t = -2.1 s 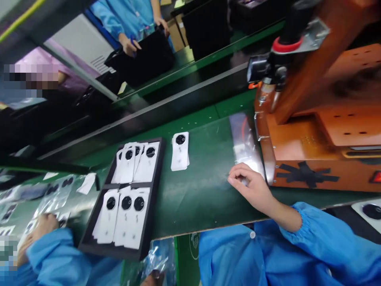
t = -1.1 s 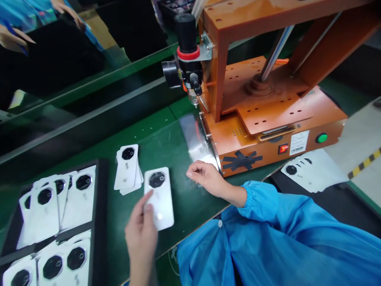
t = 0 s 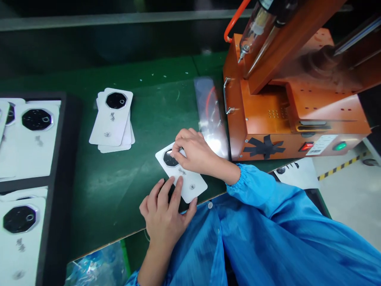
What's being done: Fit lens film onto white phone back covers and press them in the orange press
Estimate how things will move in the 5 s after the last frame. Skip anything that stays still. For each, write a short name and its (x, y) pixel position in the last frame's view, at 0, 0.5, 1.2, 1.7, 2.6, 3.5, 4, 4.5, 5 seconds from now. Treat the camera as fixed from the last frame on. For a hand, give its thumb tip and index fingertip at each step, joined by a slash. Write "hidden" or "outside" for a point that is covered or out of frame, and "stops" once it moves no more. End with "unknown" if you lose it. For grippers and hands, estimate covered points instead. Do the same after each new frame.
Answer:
white phone back cover: (181, 172) (181, 172) (181, 173) (273, 213) (370, 184) (360, 175) (333, 137) (295, 112) (295, 114)
white phone back cover: hidden hidden hidden hidden outside outside outside (316, 219) (317, 217)
left hand: (192, 196)/(182, 178) (192, 197)/(183, 179) (184, 204)/(172, 180) (238, 154)/(231, 146) (290, 130)/(272, 133) (326, 122)/(300, 121) (294, 130)/(281, 122) (261, 205)/(256, 215) (259, 199)/(258, 202)
right hand: (172, 152)/(176, 156) (175, 150)/(178, 154) (195, 210)/(186, 187) (280, 238)/(270, 226) outside outside (368, 168)/outside (323, 121)/(306, 113) (307, 133)/(304, 119)

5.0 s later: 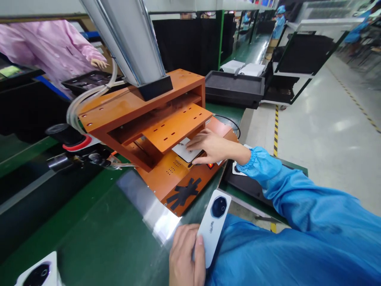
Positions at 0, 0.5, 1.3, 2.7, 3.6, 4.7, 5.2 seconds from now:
white phone back cover: (213, 226) (209, 199) (239, 187) (242, 170) stops
white phone back cover: (37, 276) (37, 276) (37, 276) (37, 276) (37, 276) (37, 276) outside
clear plastic film sheet: hidden hidden hidden (134, 244) (130, 248) (132, 244) (124, 247)
left hand: (200, 237)/(207, 236) (201, 219)/(200, 212) (240, 225)/(234, 208) (158, 272)/(135, 259) (153, 266)/(151, 258) (147, 276)/(153, 251) (55, 281)/outside
right hand: (191, 164)/(187, 155) (238, 155)/(232, 148) (240, 186)/(236, 186) (192, 256)/(183, 260) (154, 261)/(152, 257) (173, 259)/(170, 262) (159, 271)/(161, 276)

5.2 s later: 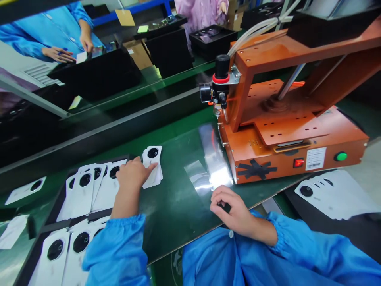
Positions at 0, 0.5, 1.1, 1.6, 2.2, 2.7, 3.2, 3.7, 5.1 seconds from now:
white phone back cover: (151, 164) (167, 196) (193, 206) (192, 206) (192, 205) (189, 204) (258, 213) (348, 200) (336, 168)
left hand: (161, 163)/(150, 165) (160, 194)/(155, 185) (206, 229)/(194, 210) (210, 226)/(196, 209) (209, 227)/(196, 209) (204, 228)/(196, 214) (211, 181)/(211, 172) (263, 150)/(257, 154) (296, 129)/(284, 128)
right hand: (214, 207)/(215, 212) (205, 193)/(208, 197) (187, 183)/(188, 186) (183, 189)/(185, 193) (183, 190)/(186, 193) (206, 232)/(189, 222) (304, 232)/(289, 226) outside outside/(375, 195)

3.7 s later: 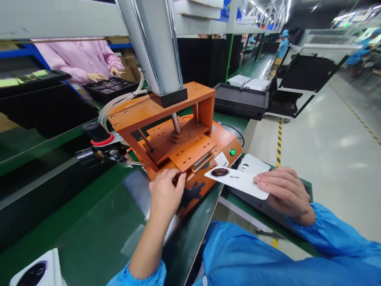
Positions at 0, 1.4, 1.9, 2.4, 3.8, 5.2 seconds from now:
white phone back cover: hidden (197, 154) (204, 187) (210, 225) (248, 178) (240, 182)
white phone back cover: (237, 181) (229, 160) (194, 151) (195, 156) (199, 160) hidden
clear plastic film sheet: (133, 242) (133, 242) (133, 242) (133, 242) hidden (123, 244)
left hand: (183, 173)/(182, 177) (193, 148)/(190, 148) unknown
right hand: (262, 187)/(257, 187) (248, 172)/(242, 171) (202, 154)/(194, 155) (198, 166)/(195, 159) (249, 181)/(252, 182) (138, 249)/(132, 250)

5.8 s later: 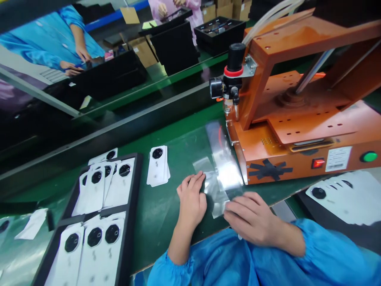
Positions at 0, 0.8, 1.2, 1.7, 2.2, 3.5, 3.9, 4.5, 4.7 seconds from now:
white phone back cover: (157, 165) (149, 166) (204, 206) (209, 206) (208, 203) (208, 206) (274, 215) outside outside
left hand: (199, 194)/(206, 176) (147, 170)/(138, 167) (213, 224)/(198, 202) (223, 230)/(217, 213) (224, 227)/(215, 213) (216, 232)/(216, 218) (230, 188)/(239, 175) (276, 150)/(272, 155) (278, 150)/(271, 157)
right hand: (230, 216)/(224, 215) (226, 199)/(224, 198) (202, 180)/(204, 182) (199, 182)/(203, 185) (199, 186)/(203, 190) (229, 234)/(217, 223) (330, 253)/(298, 233) outside outside

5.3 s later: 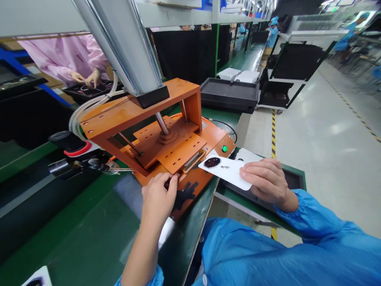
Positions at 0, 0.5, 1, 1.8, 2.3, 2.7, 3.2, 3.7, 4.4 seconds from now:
white phone back cover: (192, 160) (192, 160) (192, 160) (182, 180) (205, 233) (210, 226) (206, 211) (228, 212) (241, 173)
white phone back cover: (226, 169) (227, 168) (227, 166) (193, 152) (183, 152) (183, 153) (186, 157) stops
left hand: (176, 175)/(176, 184) (177, 175)/(176, 184) (178, 176)/(177, 183) (181, 194)/(184, 192) (189, 249)/(200, 251) (193, 243)/(199, 239) (190, 223)/(194, 219) (217, 231)/(219, 224) (213, 273)/(217, 261)
right hand: (250, 177)/(239, 178) (250, 176)/(240, 178) (250, 174)/(239, 175) (202, 155)/(193, 154) (189, 154)/(184, 157) (190, 167)/(184, 159) (231, 160)/(223, 152) (235, 219)/(228, 203) (241, 173)/(240, 168)

